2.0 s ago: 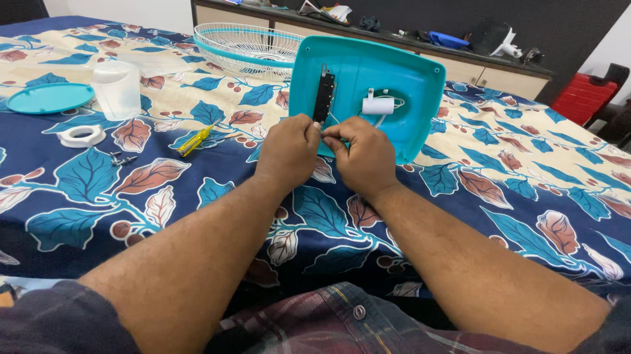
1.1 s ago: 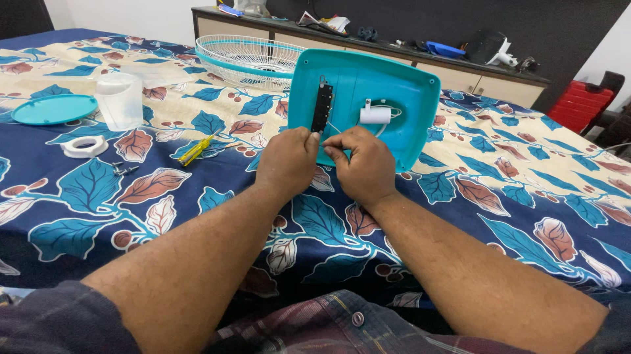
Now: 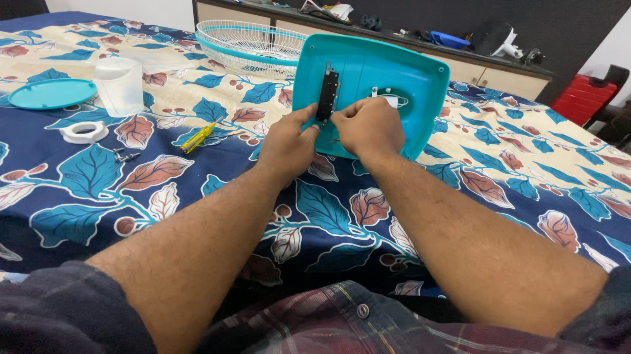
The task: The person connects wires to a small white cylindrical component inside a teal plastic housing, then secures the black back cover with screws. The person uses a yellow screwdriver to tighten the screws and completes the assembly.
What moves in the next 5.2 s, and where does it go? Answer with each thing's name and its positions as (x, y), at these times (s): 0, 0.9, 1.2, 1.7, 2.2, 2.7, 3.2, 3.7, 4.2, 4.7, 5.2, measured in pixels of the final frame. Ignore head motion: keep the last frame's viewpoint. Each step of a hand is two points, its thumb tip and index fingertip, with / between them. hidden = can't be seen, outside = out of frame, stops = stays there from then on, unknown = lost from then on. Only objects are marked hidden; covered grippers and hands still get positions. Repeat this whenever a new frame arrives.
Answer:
left hand: (314, 127)/(314, 104) (315, 128)/(315, 105) (314, 129)/(315, 105) (314, 129)/(315, 106) (315, 128)/(313, 105) (315, 129)/(314, 106) (322, 138)/(320, 131) (326, 144)/(325, 135) (333, 135)/(327, 137) (319, 115)/(316, 139) (330, 129)/(325, 134)
right hand: (334, 117)/(340, 122) (334, 113)/(338, 115) (327, 113)/(337, 103) (328, 113)/(337, 109) (328, 113)/(337, 115) (328, 113)/(335, 115) (357, 132)/(361, 126) (339, 145)/(343, 136) stops

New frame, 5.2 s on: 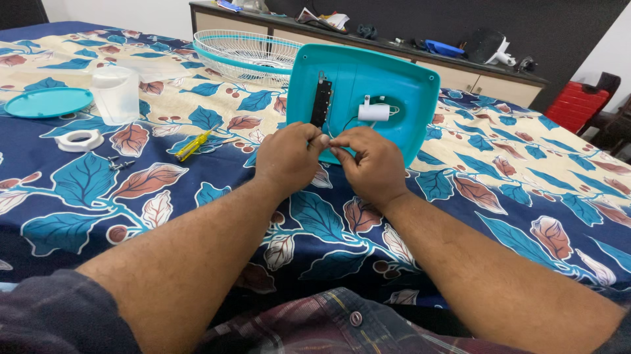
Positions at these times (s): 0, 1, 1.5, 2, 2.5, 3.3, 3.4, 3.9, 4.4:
thin red wire: (329, 144) (330, 113) (329, 111) (328, 109) (327, 116) (331, 114) (330, 114) (330, 112) (329, 110)
left hand: (325, 137)/(319, 142) (313, 130)/(284, 108) stops
right hand: (331, 150)/(333, 143) (333, 116)/(334, 122) (331, 113)/(332, 117) (331, 111)/(331, 116) (328, 122)/(330, 116) (334, 118)/(352, 103) (334, 118)/(352, 104) (335, 115)/(352, 103) (332, 113)/(349, 102)

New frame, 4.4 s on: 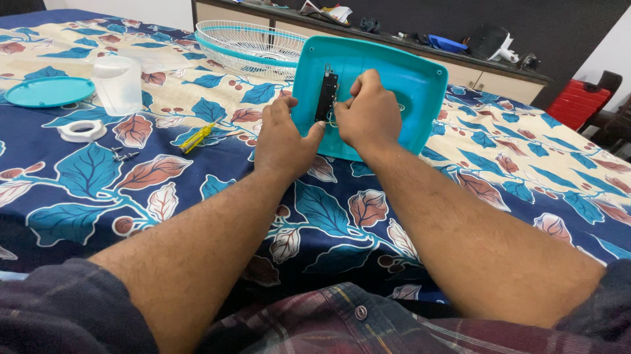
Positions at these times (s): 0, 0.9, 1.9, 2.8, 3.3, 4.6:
thin pale green wire: hidden hidden hidden (336, 119) (333, 125) (339, 133)
left hand: (320, 127)/(291, 102) (321, 125)/(289, 101) (321, 128)/(291, 101) (319, 127)/(313, 118) (331, 130)/(328, 134) (337, 131)/(321, 126)
right hand: (339, 106)/(356, 95) (332, 108)/(338, 96) (340, 102)/(340, 103) (347, 135)/(352, 126) (338, 134)/(336, 124) (338, 134)/(340, 130)

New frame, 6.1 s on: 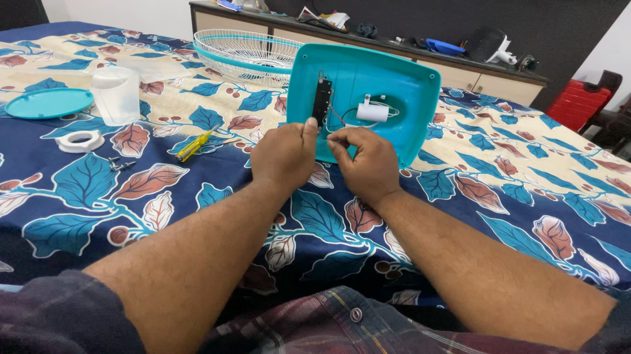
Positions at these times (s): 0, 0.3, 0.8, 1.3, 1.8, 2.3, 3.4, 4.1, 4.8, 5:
thin pale green wire: (327, 138) (328, 139) (323, 137) (345, 100) (322, 125) (330, 131) (340, 132) stops
left hand: (314, 121)/(309, 143) (328, 139)/(319, 135) (319, 130)/(314, 148) (318, 125)/(309, 140) (317, 123)/(313, 124) (318, 128)/(315, 130) (328, 147)/(327, 137) (331, 141)/(332, 154) (333, 145)/(330, 140) (327, 143)/(320, 144)
right hand: (330, 144)/(332, 139) (331, 143)/(332, 139) (324, 144)/(326, 140) (344, 96)/(348, 97) (324, 126)/(329, 122) (332, 134)/(343, 117) (338, 134)/(333, 143) stops

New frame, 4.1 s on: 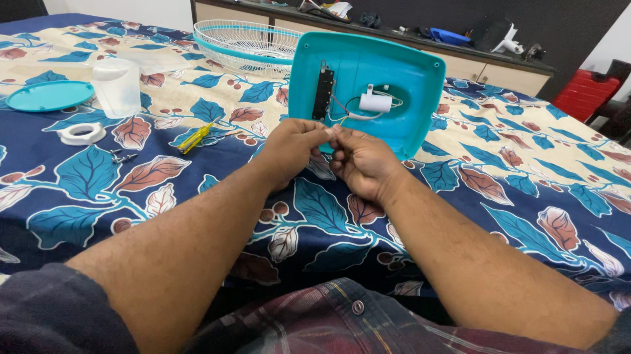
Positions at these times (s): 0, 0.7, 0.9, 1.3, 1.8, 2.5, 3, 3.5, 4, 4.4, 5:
left hand: (331, 132)/(333, 145) (333, 136)/(330, 131) (328, 134)/(320, 135) (326, 135)/(320, 124) (327, 127)/(321, 124) (331, 138)/(330, 128) (330, 131)/(325, 138) (329, 134)/(321, 124) (326, 135)/(318, 135) (320, 133)/(314, 127) (209, 138)/(200, 127)
right hand: (338, 127)/(335, 135) (341, 125)/(336, 134) (338, 127)/(333, 135) (343, 124)/(338, 133) (340, 125)/(334, 133) (343, 122)/(339, 134) (338, 126)/(331, 133) (341, 124)/(335, 134) (336, 129)/(329, 137) (335, 125)/(329, 135) (345, 157)/(354, 157)

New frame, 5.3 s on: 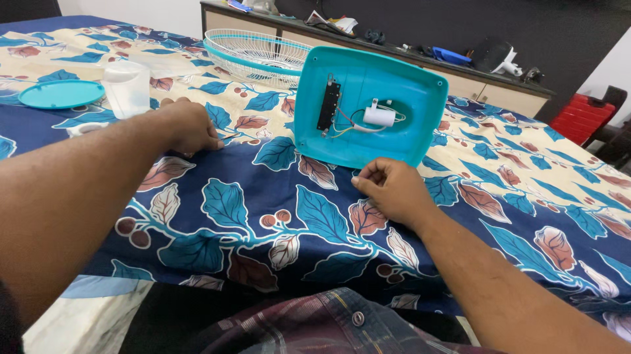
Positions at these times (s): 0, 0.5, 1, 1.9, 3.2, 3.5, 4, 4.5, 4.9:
small metal scissors: hidden hidden hidden (326, 155) (355, 172) (353, 161) (348, 156) stops
yellow screwdriver: (191, 147) (183, 147) stops
left hand: (221, 152)/(209, 148) (200, 141)/(200, 136) (205, 149)/(198, 139) (321, 167)/(307, 171) (357, 180)/(351, 177) (324, 134)/(316, 134) (329, 141)/(325, 138) stops
right hand: (354, 182)/(362, 183) (357, 180)/(364, 182) (269, 179)/(266, 154) (323, 173)/(318, 178) (362, 171)/(336, 170) (361, 163)/(345, 168) (360, 153)/(345, 167) (357, 149)/(342, 165) (356, 149)/(345, 162)

